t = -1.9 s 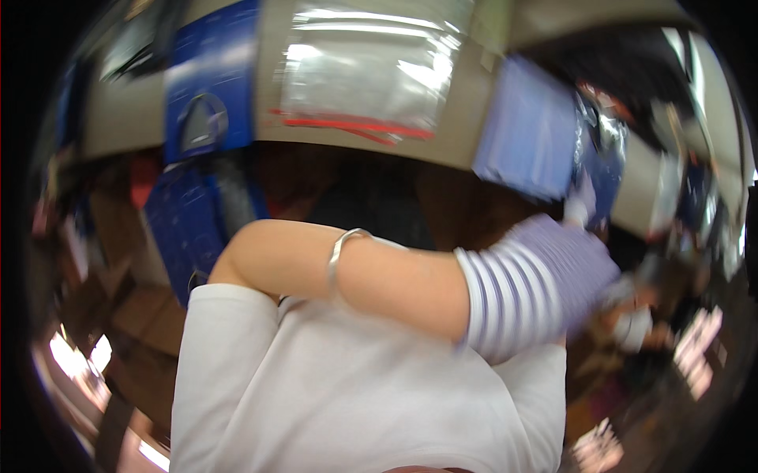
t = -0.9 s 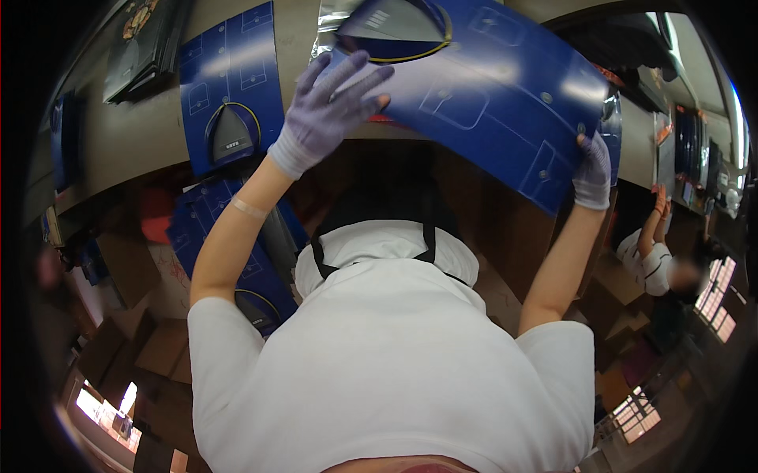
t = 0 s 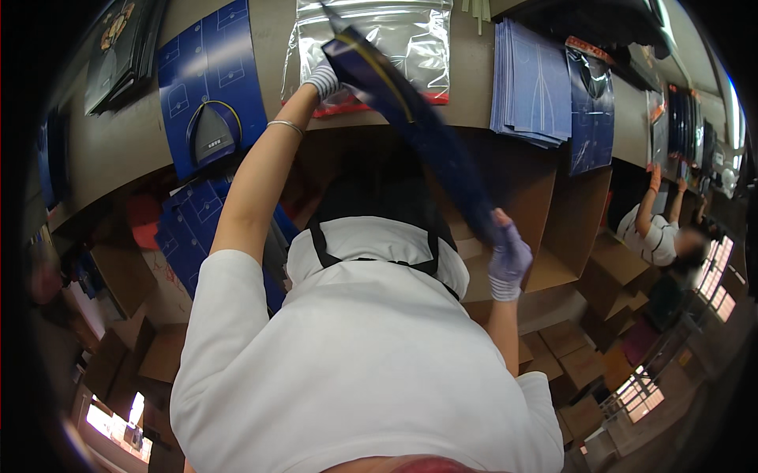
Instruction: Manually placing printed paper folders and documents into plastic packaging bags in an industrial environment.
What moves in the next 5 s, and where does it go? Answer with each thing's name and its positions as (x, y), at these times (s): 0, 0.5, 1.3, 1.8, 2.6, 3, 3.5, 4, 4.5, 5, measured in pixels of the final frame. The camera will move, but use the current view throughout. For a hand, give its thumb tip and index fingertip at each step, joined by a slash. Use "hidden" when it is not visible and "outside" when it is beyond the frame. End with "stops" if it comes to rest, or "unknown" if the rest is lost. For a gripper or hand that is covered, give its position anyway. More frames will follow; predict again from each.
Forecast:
dark blue paper shirt: (420, 136) (505, 189) (436, 167) (441, 177) (411, 120) (416, 121) (408, 130) (416, 116) (429, 87) (384, 39)
clear plastic bag with red trim: (385, 47) (380, 44) (374, 38) (370, 43) (387, 35) (389, 31) (387, 45) (408, 77) (427, 85) (384, 39)
left hand: (362, 74)/(360, 67) (343, 40)/(335, 38) (330, 94)/(320, 79) (312, 104)/(312, 98) (339, 83)/(338, 83) (349, 70)/(336, 73) (332, 95)/(330, 96) (348, 148)/(349, 148) (376, 203)/(375, 189) (378, 171)/(383, 168)
right hand: (501, 231)/(507, 215) (561, 256)/(555, 244) (489, 221)/(487, 211) (490, 238)/(486, 231) (464, 162)/(461, 165) (472, 47)/(475, 49) (474, 92)/(474, 90) (483, 141)/(482, 135) (525, 154)/(529, 148) (429, 139)/(419, 134)

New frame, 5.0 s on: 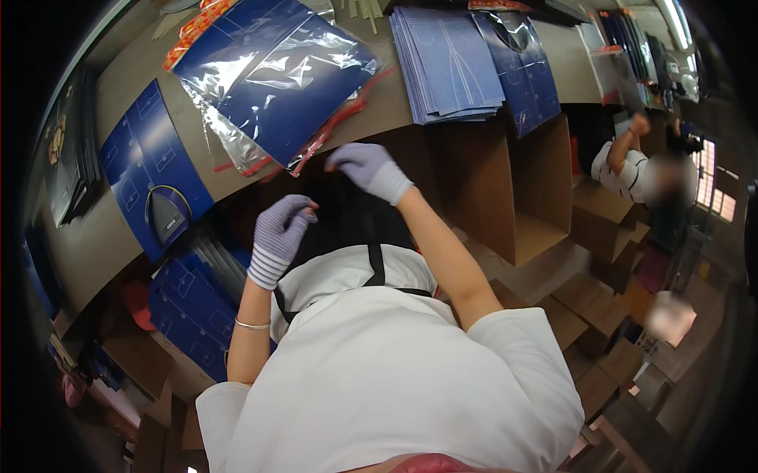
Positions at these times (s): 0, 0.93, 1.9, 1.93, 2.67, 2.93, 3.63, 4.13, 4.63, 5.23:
dark blue paper shirt: (278, 80) (290, 58) (248, 94) (249, 94) (272, 136) (273, 137) (268, 145) (262, 153) (242, 148) (297, 98)
clear plastic bag with red trim: (278, 80) (290, 58) (248, 94) (249, 94) (272, 136) (272, 138) (267, 146) (261, 154) (241, 149) (296, 98)
light blue paper trousers: (454, 61) (389, 154) (354, 170) (349, 166) (252, 119) (255, 119) (250, 125) (247, 130) (228, 130) (410, 67)
thin red adhesive backing strip: hidden hidden hidden hidden (307, 179) (316, 162) (313, 164) (413, 104) hidden hidden
left hand: (308, 210)/(313, 206) (310, 96)/(308, 94) (273, 133)/(271, 125) (272, 135)/(270, 127) (271, 208)/(286, 209) (275, 202)/(285, 200) (267, 208)/(272, 205) (258, 214)/(267, 211) (222, 213)/(242, 183) (194, 229)/(207, 206)
right hand: (353, 160)/(342, 158) (406, 223)/(405, 229) (412, 201)/(407, 196) (414, 199)/(409, 195) (310, 191)/(306, 184) (289, 206)/(283, 201) (278, 210)/(273, 203) (465, 85)/(472, 87) (299, 162)/(291, 164) (363, 90)/(360, 75)

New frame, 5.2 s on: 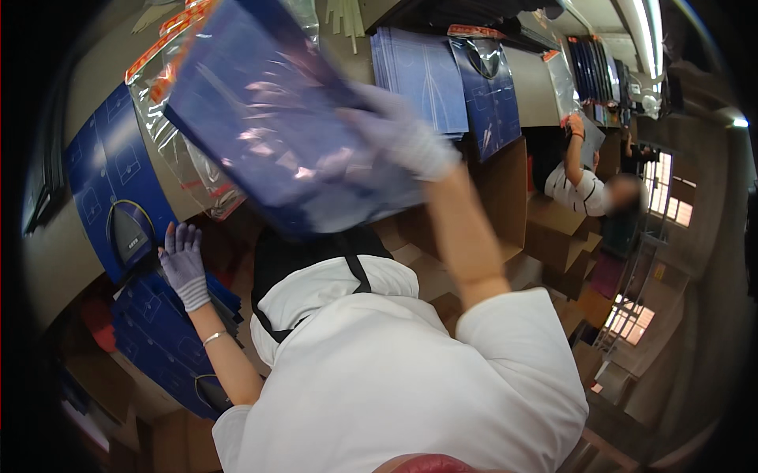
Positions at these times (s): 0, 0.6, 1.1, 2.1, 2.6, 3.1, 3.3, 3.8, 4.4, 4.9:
dark blue paper shirt: (290, 124) (490, 86) stops
clear plastic bag with red trim: (290, 124) (489, 82) stops
light blue paper trousers: (383, 92) (498, 89) (504, 97) stops
dark blue paper shirt: (118, 180) (118, 180) (113, 192) (321, 142) (416, 116) (303, 187) (371, 173) (317, 200) (318, 173) (319, 157)
clear plastic bag with red trim: (178, 142) (178, 142) (178, 142) (178, 142) (241, 106) (244, 91) (234, 86) (236, 84) (230, 85) (240, 85)
left hand: (158, 251)/(171, 226) (232, 224)/(242, 215) (154, 194)/(136, 196) (245, 202)/(249, 185) (230, 161)/(230, 159) (180, 125)/(185, 123) (167, 119)/(162, 116) (208, 155)/(205, 149) (199, 177)/(189, 174) (217, 178)/(213, 176)
right hand: (347, 117)/(342, 100) (470, 88)/(472, 88) (403, 154)/(393, 152) (477, 149)/(423, 136) (488, 183)/(497, 169) (413, 245)/(411, 229) (448, 226)/(461, 209) (409, 188)/(405, 177) (406, 183)/(405, 170) (394, 185)/(392, 174)

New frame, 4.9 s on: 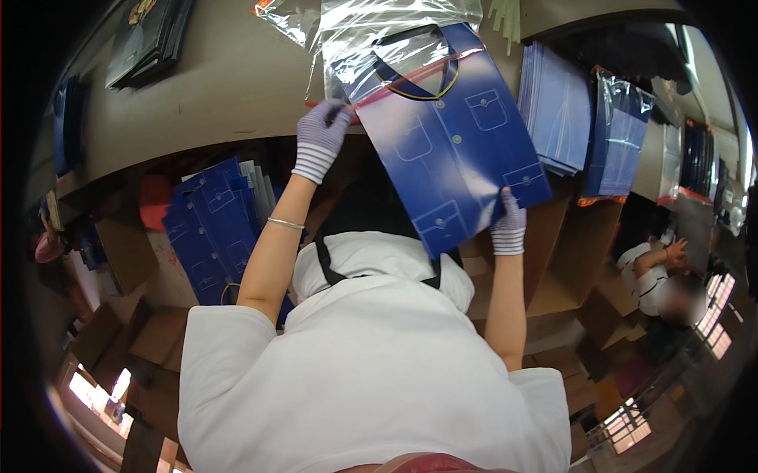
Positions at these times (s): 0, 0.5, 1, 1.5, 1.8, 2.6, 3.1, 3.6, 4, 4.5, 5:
dark blue paper shirt: (452, 132) (425, 127) (429, 122) (429, 118) (421, 120) (428, 119) (413, 98) (408, 61) (433, 22) (428, 50) (405, 52)
clear plastic bag with red trim: (400, 38) (407, 31) (410, 32) (407, 55) (413, 97) (422, 90) (410, 90) (411, 61) (424, 23) (420, 51) (398, 52)
light blue paper trousers: (559, 109) (559, 109) (559, 109) (559, 109) (559, 109) (559, 109) (559, 109) (559, 109) (559, 109) (566, 118) (574, 180)
left hand: (348, 110)/(343, 107) (348, 81)/(348, 82) (359, 95)/(353, 98) (360, 117)/(353, 119) (374, 199)/(368, 200) (358, 87)/(358, 87) (357, 175)/(355, 171) (361, 65)/(356, 53) (356, 57)/(360, 48) (444, 130)/(444, 114) (427, 103)/(426, 95)
right hand: (506, 189)/(507, 179) (493, 70)/(495, 70) (492, 102)/(491, 98) (490, 80)/(492, 78) (486, 174)/(488, 172) (490, 104)/(495, 103) (477, 153)/(479, 148) (517, 70)/(514, 64) (442, 109)/(441, 85) (537, 150)/(522, 174) (530, 242)/(527, 235)

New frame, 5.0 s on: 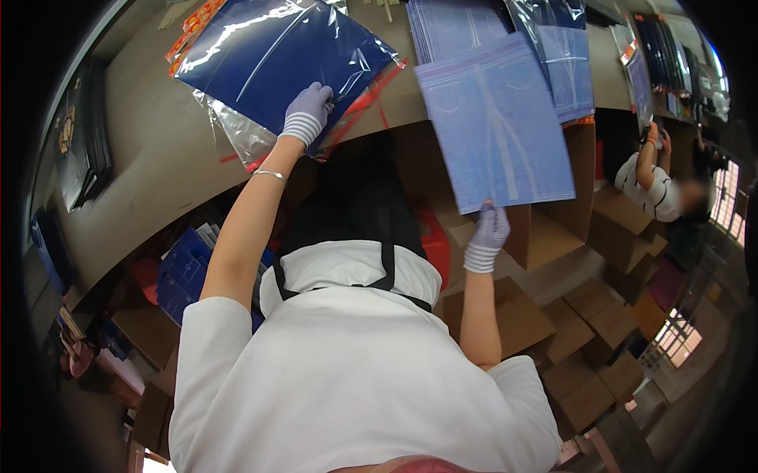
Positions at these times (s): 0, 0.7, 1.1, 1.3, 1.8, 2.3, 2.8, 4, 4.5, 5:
dark blue paper shirt: (288, 69) (305, 95) (320, 110) (322, 111) (311, 118) (314, 115) (295, 117) (573, 49) (544, 57) (551, 65)
clear plastic bag with red trim: (288, 69) (305, 94) (319, 110) (322, 111) (311, 118) (314, 115) (295, 117) (570, 45) (542, 54) (551, 61)
light blue paper trousers: (497, 124) (308, 88) (311, 91) (314, 94) (303, 104) (309, 98) (295, 103) hidden hidden hidden
thin red adhesive backing strip: hidden hidden (365, 135) (365, 136) (344, 155) (348, 150) (407, 85) (550, 172) (572, 80) (580, 90)
left hand: (330, 105)/(326, 98) (313, 125)/(317, 120) (295, 181)/(313, 184) (300, 178)/(312, 180) (284, 187)/(296, 186) (289, 177)/(297, 180) (273, 183)/(296, 182) (214, 189)/(225, 172) (212, 195)/(223, 177) (241, 171)/(243, 161)
right hand: (487, 204)/(483, 197) (335, 143)/(327, 133) (323, 184)/(318, 175) (316, 186)/(312, 176) (399, 143)/(399, 133) (295, 193)/(296, 183) (509, 194)/(511, 187) (635, 116)/(640, 107) (537, 104)/(545, 90) (534, 80)/(554, 76)

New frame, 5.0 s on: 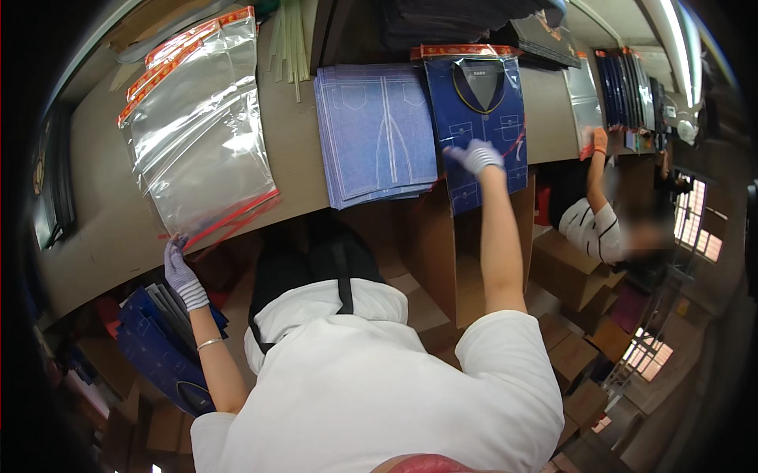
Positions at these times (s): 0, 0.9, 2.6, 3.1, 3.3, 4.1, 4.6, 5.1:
stack of dark blue paper shirts: (160, 352) (160, 352) (155, 334) (134, 221) (124, 222) (105, 234) stops
dark blue paper shirt: (154, 357) (154, 357) (129, 364) (108, 250) (103, 256) (149, 347) (377, 216) (268, 273)
clear plastic bag with red trim: (201, 140) (201, 140) (201, 140) (201, 140) (201, 140) (201, 140) (205, 157) (192, 155)
left hand: (173, 247)/(176, 236) (224, 263)/(229, 255) (126, 368)/(130, 366) (86, 203)/(82, 199) (81, 209)/(77, 203) (203, 353)/(206, 343) (211, 216)/(212, 209) (210, 196)/(212, 194)
right hand: (456, 147)/(484, 138) (520, 109)/(529, 118) (161, 350)/(157, 348) (138, 248)/(130, 244) (132, 268)/(133, 268) (280, 339)/(254, 319) (409, 298)/(413, 287) (323, 334)/(329, 329)

